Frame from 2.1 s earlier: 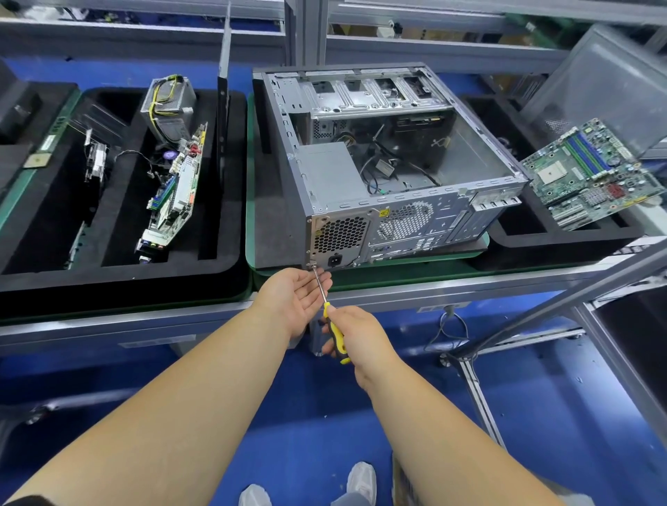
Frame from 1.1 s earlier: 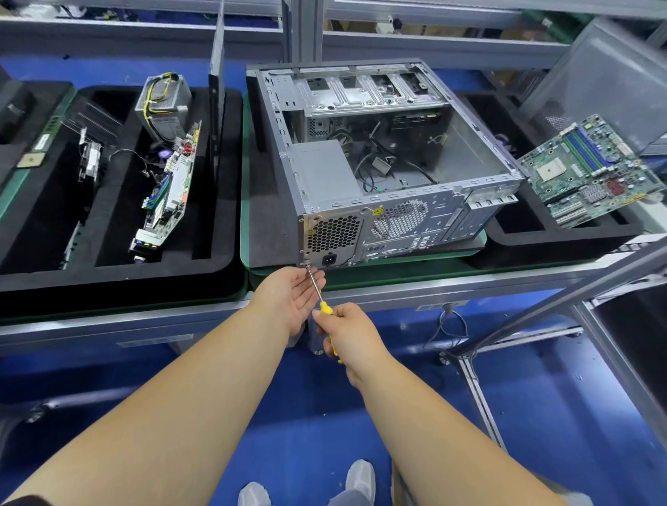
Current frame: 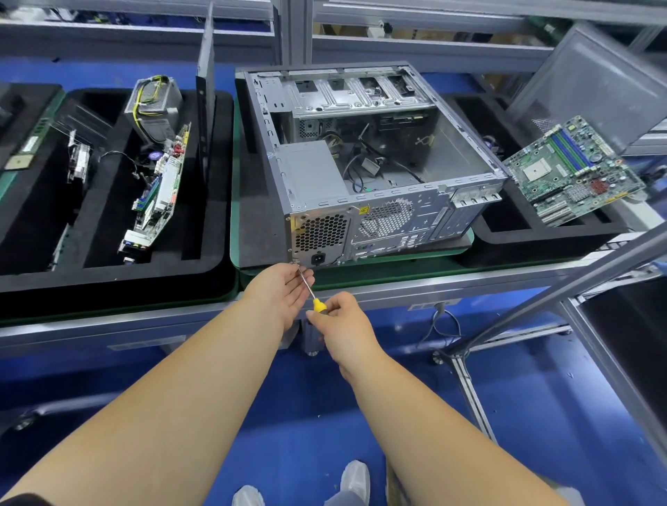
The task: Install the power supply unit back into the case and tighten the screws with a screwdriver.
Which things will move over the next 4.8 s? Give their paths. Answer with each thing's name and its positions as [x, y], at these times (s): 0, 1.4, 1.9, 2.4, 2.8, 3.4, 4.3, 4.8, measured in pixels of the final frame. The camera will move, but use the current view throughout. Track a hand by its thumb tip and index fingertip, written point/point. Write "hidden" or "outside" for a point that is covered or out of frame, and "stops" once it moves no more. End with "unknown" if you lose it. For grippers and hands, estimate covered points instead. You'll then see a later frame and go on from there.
yellow and black screwdriver: [319, 307] [449, 285] [531, 249] [524, 207] [471, 244] [377, 302] [358, 302] [354, 303]
left hand: [299, 269]/[310, 270] [414, 278]/[415, 282] [488, 255]/[491, 265] [417, 245]/[425, 255] [363, 269]/[375, 274] [331, 279]/[340, 277] [335, 274]/[346, 268] [347, 271]/[349, 278]
right hand: [308, 309]/[322, 311] [418, 279]/[415, 275] [503, 252]/[504, 252] [504, 213]/[501, 205] [455, 248]/[456, 251] [372, 312]/[363, 300] [360, 308]/[349, 294] [350, 303]/[349, 298]

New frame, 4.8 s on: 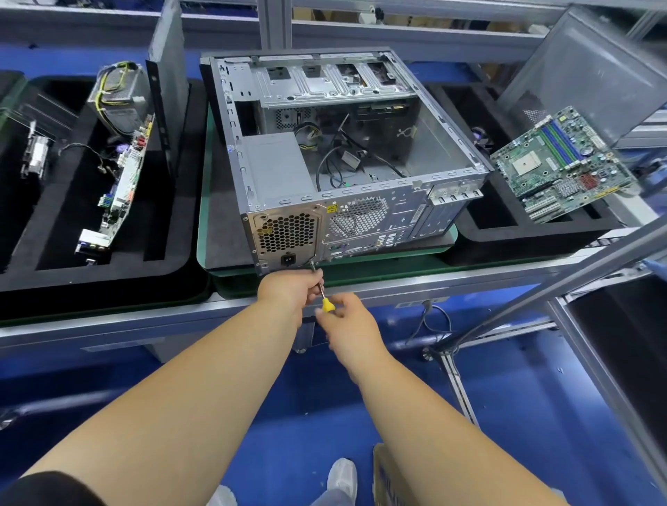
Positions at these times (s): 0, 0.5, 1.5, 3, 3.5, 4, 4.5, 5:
right hand: [322, 306]/[322, 301] [327, 306]/[322, 317] [333, 303]/[315, 313] [321, 302]/[321, 314] [328, 301]/[316, 317] [331, 303]/[314, 320] [323, 304]/[325, 312] [323, 308]/[339, 313]

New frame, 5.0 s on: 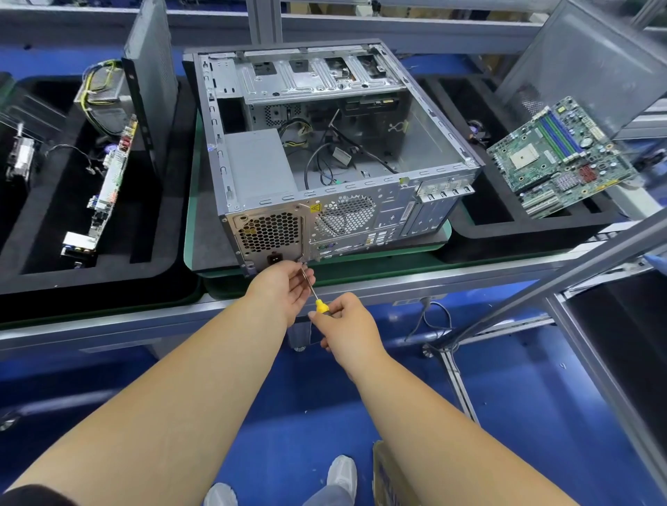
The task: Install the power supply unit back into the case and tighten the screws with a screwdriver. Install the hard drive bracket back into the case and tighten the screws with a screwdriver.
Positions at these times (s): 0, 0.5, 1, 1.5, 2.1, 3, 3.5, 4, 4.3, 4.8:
yellow and black screwdriver: [322, 308] [332, 303] [340, 299] [414, 260] [529, 181] [477, 131] [445, 107] [374, 61] [286, 66] [269, 72]
open metal computer case: [330, 154] [330, 154] [330, 154] [330, 154] [330, 154] [327, 136] [308, 114] [297, 101] [315, 94] [315, 94]
grey power supply unit: [260, 178] [260, 178] [260, 178] [260, 178] [260, 178] [253, 150] [230, 106] [227, 93] [231, 85] [231, 85]
left hand: [302, 269]/[310, 269] [299, 266]/[309, 265] [301, 266]/[306, 264] [386, 260]/[392, 264] [489, 182]/[502, 187] [285, 201]/[279, 124] [259, 153]/[260, 85] [254, 139]/[243, 81] [252, 138]/[244, 82] [262, 103]/[246, 71]
right hand: [311, 309]/[327, 314] [324, 304]/[333, 312] [334, 301]/[339, 306] [391, 256]/[389, 251] [502, 188]/[505, 181] [443, 134]/[446, 135] [414, 114]/[421, 118] [364, 74]/[363, 80] [266, 71]/[268, 89] [244, 96]/[259, 99]

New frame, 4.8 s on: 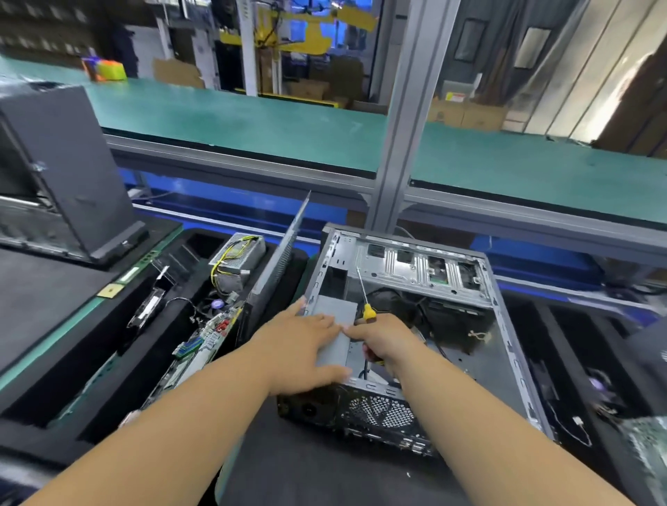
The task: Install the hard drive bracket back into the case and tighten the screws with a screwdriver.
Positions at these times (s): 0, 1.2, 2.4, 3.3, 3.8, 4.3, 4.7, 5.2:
yellow and black screwdriver: [369, 312] [356, 301] [366, 293] [366, 293] [367, 307] [367, 304] [458, 291] [553, 431]
left hand: [352, 366]/[347, 313] [301, 379]/[335, 323] [284, 389]/[323, 329] [293, 376]/[328, 324] [306, 371]/[324, 308] [304, 387]/[322, 320] [344, 326]/[339, 297] [435, 346]/[442, 321]
right hand: [338, 328]/[352, 334] [330, 316]/[341, 308] [335, 308]/[346, 297] [337, 310]/[345, 291] [332, 319]/[337, 313] [332, 321]/[339, 313] [446, 289]/[446, 300] [528, 424]/[536, 433]

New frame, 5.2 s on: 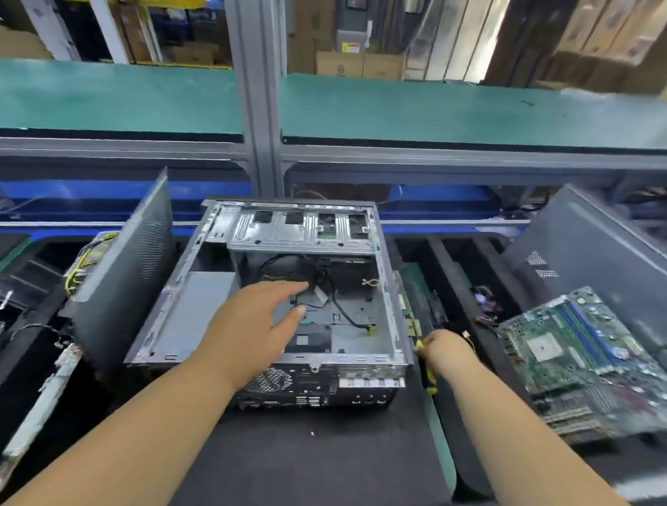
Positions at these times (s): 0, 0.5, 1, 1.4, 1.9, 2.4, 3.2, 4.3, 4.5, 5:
yellow and black screwdriver: [423, 355] [432, 385] [426, 373] hidden hidden hidden hidden hidden hidden hidden
grey power supply unit: [196, 316] [196, 316] [196, 316] [196, 316] [197, 307] [197, 308] [196, 312] [206, 303] stops
left hand: [300, 307]/[306, 281] [314, 304]/[321, 282] [248, 307]/[239, 274] [209, 314]/[161, 272] [211, 304]/[177, 292] [215, 302]/[175, 285] [180, 368]/[154, 310] [198, 363]/[177, 336] [199, 362]/[177, 355] [200, 359]/[162, 363]
right hand: [418, 352]/[424, 357] [411, 360]/[428, 354] [377, 236]/[377, 238] [208, 296]/[239, 286] [198, 292]/[208, 295] [205, 294]/[223, 286] [199, 284]/[211, 263] [211, 277]/[220, 272] [211, 276]/[221, 271] [211, 274]/[217, 265]

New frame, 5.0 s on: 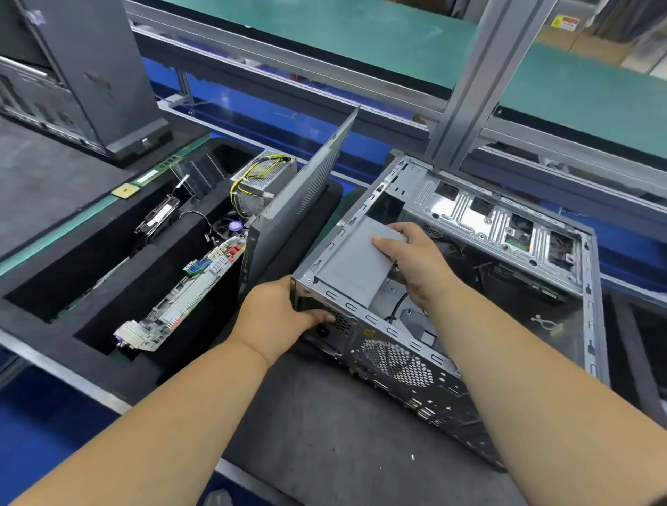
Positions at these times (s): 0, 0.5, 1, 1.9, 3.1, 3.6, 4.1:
grey power supply unit: [359, 263] [357, 270] [358, 269] [365, 273] [369, 276] [372, 279] [363, 276]
left hand: [333, 319]/[303, 308] [329, 343]/[321, 304] [330, 341]/[309, 305] [332, 347]/[310, 311] [328, 355]/[311, 310] [333, 352]/[316, 305] [288, 339]/[307, 291]
right hand: [373, 237]/[381, 230] [375, 243]/[379, 238] [363, 259]/[370, 253] [375, 265]/[376, 251] [385, 251]/[370, 265] [390, 251]/[375, 265] [384, 346]/[374, 354]

